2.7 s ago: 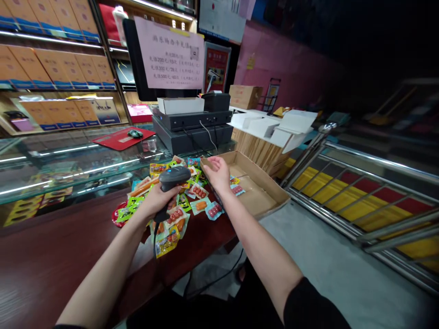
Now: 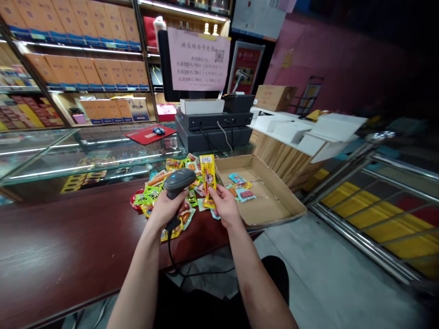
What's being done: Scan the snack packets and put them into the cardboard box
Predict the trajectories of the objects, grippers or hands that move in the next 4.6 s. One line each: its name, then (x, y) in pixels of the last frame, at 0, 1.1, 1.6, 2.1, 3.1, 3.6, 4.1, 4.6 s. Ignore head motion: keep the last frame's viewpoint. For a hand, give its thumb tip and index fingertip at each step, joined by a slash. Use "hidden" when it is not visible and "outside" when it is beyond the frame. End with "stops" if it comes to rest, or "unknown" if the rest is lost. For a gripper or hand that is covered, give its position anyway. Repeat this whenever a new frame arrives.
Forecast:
dark gray barcode scanner: (178, 182) (140, 194) (155, 174) (166, 171) (170, 169) (170, 168) (172, 166) (181, 167)
long yellow sausage packet: (209, 179) (251, 208) stops
small yellow sausage packet: hidden hidden (186, 187) (194, 170) (195, 177) (195, 175) (227, 157) hidden
left hand: (190, 192)/(182, 204) (155, 202)/(148, 214) (167, 183)/(159, 191) (175, 178)/(167, 183) (177, 177)/(169, 184) (177, 177)/(169, 184) (178, 176)/(170, 182) (189, 178)/(180, 186)
right hand: (209, 188)/(207, 184) (185, 213)/(176, 200) (181, 190)/(179, 186) (189, 168)/(192, 167) (189, 171)/(196, 173) (188, 171)/(195, 173) (221, 153)/(231, 153) (236, 157)/(246, 157)

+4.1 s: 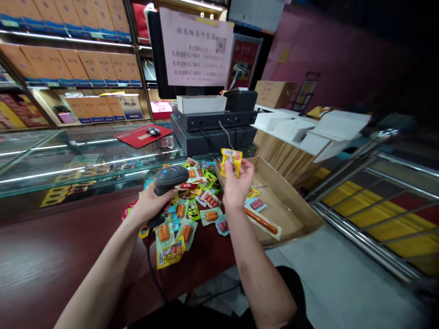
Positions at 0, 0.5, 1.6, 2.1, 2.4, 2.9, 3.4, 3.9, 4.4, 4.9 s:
dark gray barcode scanner: (169, 179) (181, 181) (138, 185) (156, 181) (175, 178) (170, 179) (172, 180) (185, 181) (202, 180) (138, 177)
small yellow sausage packet: (231, 162) hidden (252, 180) stops
green sausage packet: hidden hidden (168, 197) (191, 178) (205, 177) (205, 179) (205, 177) (218, 175) (232, 186) (247, 200)
left hand: (178, 192)/(167, 199) (190, 194)/(180, 204) (150, 194)/(140, 206) (166, 191)/(157, 202) (182, 189)/(173, 196) (175, 191)/(169, 193) (176, 194)/(169, 197) (189, 193)/(184, 193) (208, 195)/(199, 197) (147, 192)/(139, 199)
right hand: (229, 162)/(240, 161) (248, 168)/(259, 167) (161, 201)/(165, 188) (182, 183)/(194, 170) (197, 179)/(201, 175) (201, 183)/(208, 175) (200, 183)/(205, 178) (214, 179)/(220, 173) (244, 178)/(253, 171) (178, 198)/(181, 192)

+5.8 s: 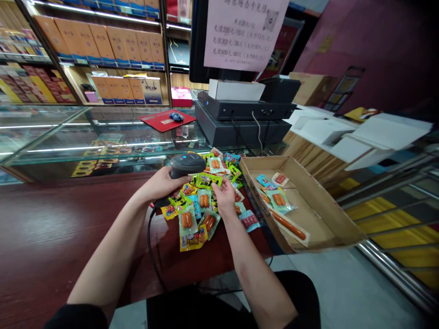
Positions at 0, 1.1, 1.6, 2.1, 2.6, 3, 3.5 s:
dark gray barcode scanner: (185, 165) (197, 173) (199, 173) (196, 171) (194, 168) stops
green sausage packet: (208, 181) (221, 174) (230, 167) (252, 186) (284, 213) stops
left hand: (192, 181)/(181, 186) (202, 186)/(196, 187) (205, 188)/(199, 186) unknown
right hand: (212, 183)/(217, 178) (222, 179)/(227, 176) (232, 174)/(238, 172) (302, 174)/(318, 173) (217, 184)/(219, 180) (201, 203)/(199, 195) (203, 204)/(196, 193)

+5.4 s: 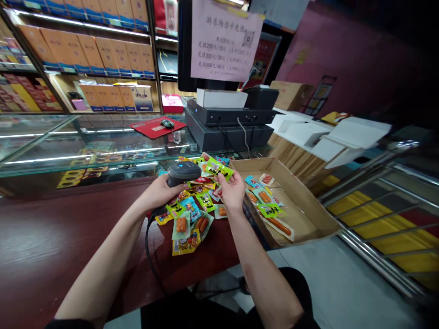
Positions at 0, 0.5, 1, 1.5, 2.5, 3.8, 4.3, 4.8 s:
dark gray barcode scanner: (182, 173) (193, 181) (188, 177) (186, 175) (169, 168) (177, 171) hidden hidden
green sausage packet: (217, 168) (234, 179) (251, 190) (251, 190) (251, 190) (251, 190) hidden hidden
green sausage packet: (205, 201) (205, 201) (205, 201) (204, 199) (201, 169) (206, 170) (249, 185) (249, 185)
left hand: (189, 188)/(180, 190) (200, 195)/(192, 193) (195, 191)/(185, 193) (192, 191)/(182, 192) (177, 178)/(168, 186) (185, 184)/(174, 188) unknown
right hand: (219, 173)/(223, 170) (266, 168)/(273, 164) (210, 196)/(211, 193) (203, 203)/(206, 195) (197, 174)/(203, 170) (204, 173)/(209, 169) (273, 170)/(282, 167) (224, 191)/(227, 185)

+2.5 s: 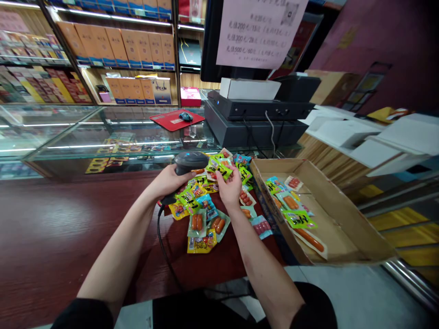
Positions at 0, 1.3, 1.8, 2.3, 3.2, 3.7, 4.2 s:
dark gray barcode scanner: (190, 163) (198, 167) hidden hidden (207, 175) (202, 171) (203, 170)
green sausage packet: (221, 166) (226, 167) (276, 189) stops
small yellow sausage packet: (246, 198) (246, 198) (246, 198) (247, 195) (230, 187) (227, 181) (227, 174)
left hand: (198, 174)/(187, 182) (206, 181)/(193, 185) unknown
right hand: (218, 171)/(224, 167) (226, 171)/(232, 167) (316, 174)/(329, 172) (247, 192)/(251, 186) (234, 191)/(233, 182) (222, 184)/(221, 177) (226, 180)/(225, 173)

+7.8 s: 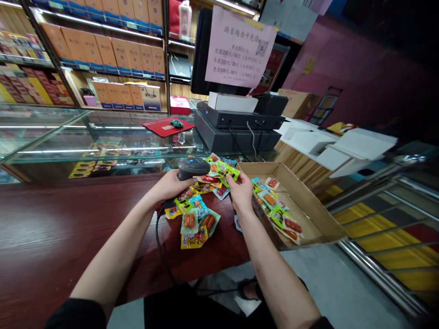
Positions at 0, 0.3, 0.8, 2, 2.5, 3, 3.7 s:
dark gray barcode scanner: (192, 168) (193, 168) (194, 169) hidden (203, 179) (198, 172) (192, 169)
green sausage packet: (227, 171) (228, 171) (228, 171) hidden (271, 199) stops
light blue sausage packet: (237, 222) (237, 222) (237, 222) (237, 222) (235, 220) (231, 189) (229, 169)
right hand: (227, 174)/(229, 172) (227, 174)/(229, 171) (227, 175)/(229, 172) (260, 199)/(262, 191) (232, 225)/(230, 211) (229, 189)/(229, 187) (226, 172)/(230, 171)

